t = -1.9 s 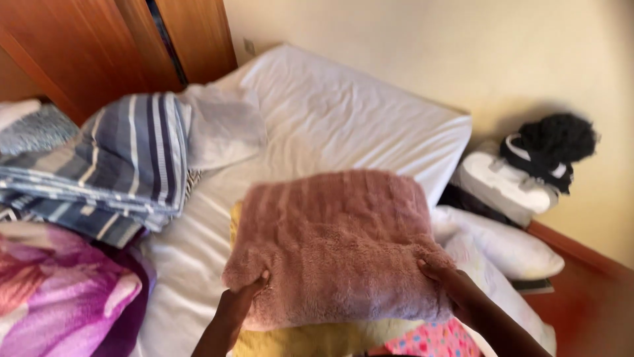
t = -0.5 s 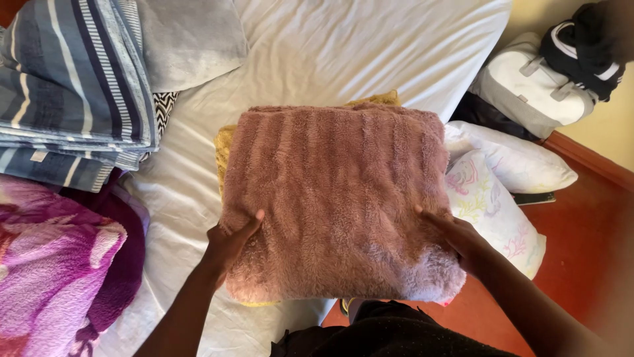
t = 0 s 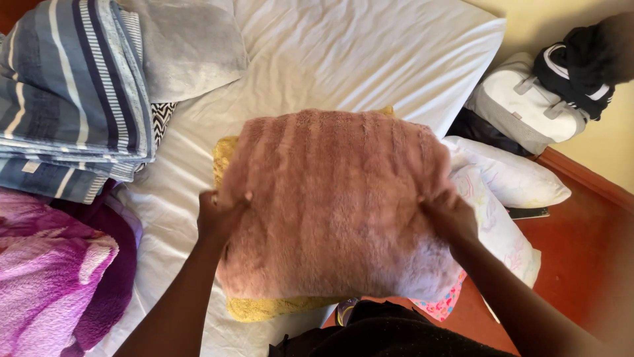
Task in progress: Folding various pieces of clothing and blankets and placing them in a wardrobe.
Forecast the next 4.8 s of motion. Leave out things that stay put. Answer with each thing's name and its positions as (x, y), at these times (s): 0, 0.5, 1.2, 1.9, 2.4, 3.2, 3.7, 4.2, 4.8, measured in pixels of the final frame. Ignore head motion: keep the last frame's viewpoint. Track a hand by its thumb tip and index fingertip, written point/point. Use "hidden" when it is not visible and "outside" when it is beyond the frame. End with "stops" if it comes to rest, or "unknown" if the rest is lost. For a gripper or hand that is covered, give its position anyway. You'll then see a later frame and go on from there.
pink fluffy blanket: (335, 205) (344, 201) (360, 140) (326, 188) (319, 192) (273, 233) outside outside outside
left hand: (252, 195)/(216, 193) (272, 215)/(267, 234) (259, 152)/(246, 167) (247, 217)/(238, 231) (236, 224)/(232, 229) (176, 289)/(165, 272) unknown
right hand: (424, 201)/(436, 200) (434, 186)/(427, 186) (463, 137)/(447, 143) (455, 216)/(456, 206) (391, 198)/(394, 204) (359, 245)/(357, 236) outside outside outside

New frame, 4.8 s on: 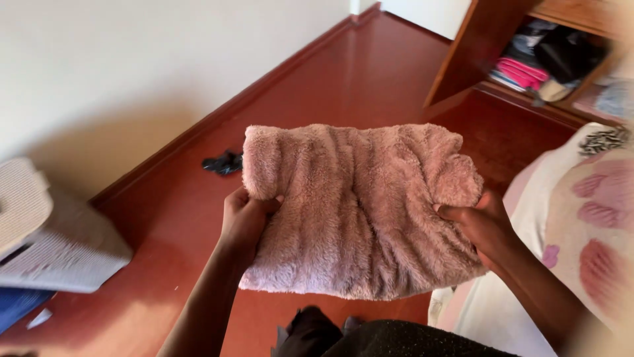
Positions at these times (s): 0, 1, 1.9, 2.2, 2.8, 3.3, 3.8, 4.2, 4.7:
pink fluffy blanket: (359, 211) (464, 104) (515, 63) (526, 71) (571, 151) (616, 164) stops
left hand: (281, 195)/(280, 189) (424, 62)/(425, 64) (493, 35)/(495, 39) (512, 39)/(515, 43) (551, 114)/(548, 114) (569, 135)/(560, 133) (589, 150)/(589, 152) outside/(632, 126) outside/(633, 138)
right hand: (438, 207)/(446, 191) (527, 123)/(527, 123) (561, 72)/(567, 75) (578, 75)/(585, 78) outside outside outside outside (567, 156)/(557, 171)

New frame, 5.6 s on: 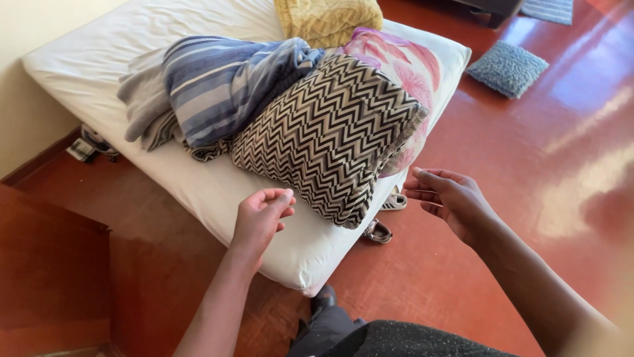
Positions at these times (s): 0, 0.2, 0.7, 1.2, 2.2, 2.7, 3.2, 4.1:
black and white zigzag blanket: (332, 137) (332, 137) (327, 100) (312, 99) (360, 57) (397, 22) stops
purple and cream floral blanket: (401, 74) (401, 74) (401, 74) (401, 74) (401, 74) (412, 40) (405, 37) (422, 22)
left hand: (289, 193)/(291, 197) (294, 164)/(295, 168) (294, 112)/(296, 117) (280, 134)/(281, 142) (405, 70)/(392, 92) (372, 59)/(347, 87) (369, 73)/(342, 99) (433, 66)/(403, 91)
right hand: (421, 172)/(412, 177) (420, 154)/(413, 164) (394, 83)/(407, 87) (315, 91)/(317, 78) (427, 90)/(411, 113) (446, 85)/(418, 126) (451, 77)/(442, 103) (475, 65)/(467, 71)

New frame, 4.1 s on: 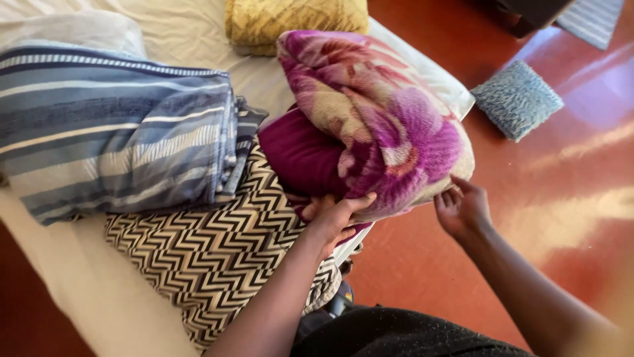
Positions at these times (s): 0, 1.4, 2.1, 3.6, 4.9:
black and white zigzag blanket: (228, 253) (140, 346) outside outside (170, 353)
purple and cream floral blanket: (371, 124) (379, 165) stops
left hand: (374, 196)/(341, 193) (171, 327)/(182, 270) outside/(122, 271) (199, 328)/(179, 294) outside/(106, 335)
right hand: (454, 176)/(445, 173) (291, 265)/(300, 277) (241, 294)/(248, 266) outside/(207, 272) (265, 225)/(251, 228)

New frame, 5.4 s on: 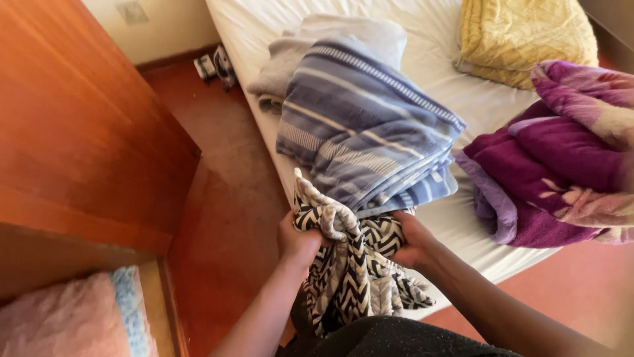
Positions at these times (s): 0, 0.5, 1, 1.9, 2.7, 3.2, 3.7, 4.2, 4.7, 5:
black and white zigzag blanket: (355, 258) (414, 230) (370, 254) (399, 255) (412, 342) (431, 335) outside outside outside outside
left hand: (325, 233)/(320, 213) (387, 223)/(384, 194) (328, 262)/(331, 244) (337, 268)/(355, 258) (397, 219)/(371, 234) (433, 297)/(414, 262) outside outside outside outside
right hand: (393, 210)/(378, 214) (491, 178)/(464, 170) (417, 221)/(407, 227) (457, 287)/(453, 265) outside/(470, 322) outside outside outside outside outside

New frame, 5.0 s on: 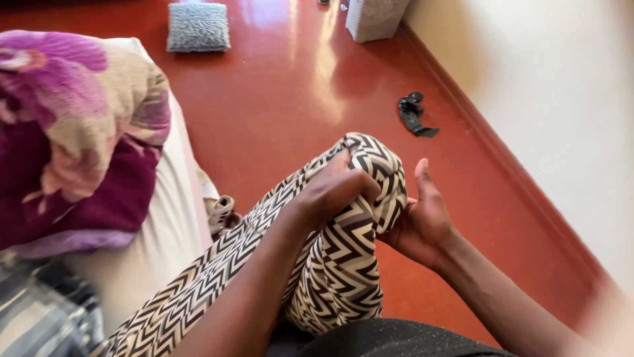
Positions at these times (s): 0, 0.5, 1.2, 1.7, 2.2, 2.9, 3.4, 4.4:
black and white zigzag blanket: (337, 223) (338, 112) (303, 91) (287, 79) (263, 91) (269, 39) outside outside
left hand: (369, 192)/(362, 161) (364, 122)/(373, 90) (274, 67)/(274, 63) (229, 54)/(221, 54) (208, 32)/(205, 39) outside outside outside
right hand: (420, 161)/(359, 185) (396, 58)/(384, 52) (339, 80)/(326, 63) (362, 95)/(363, 94) (295, 95)/(289, 104) (286, 83)/(280, 41) outside outside

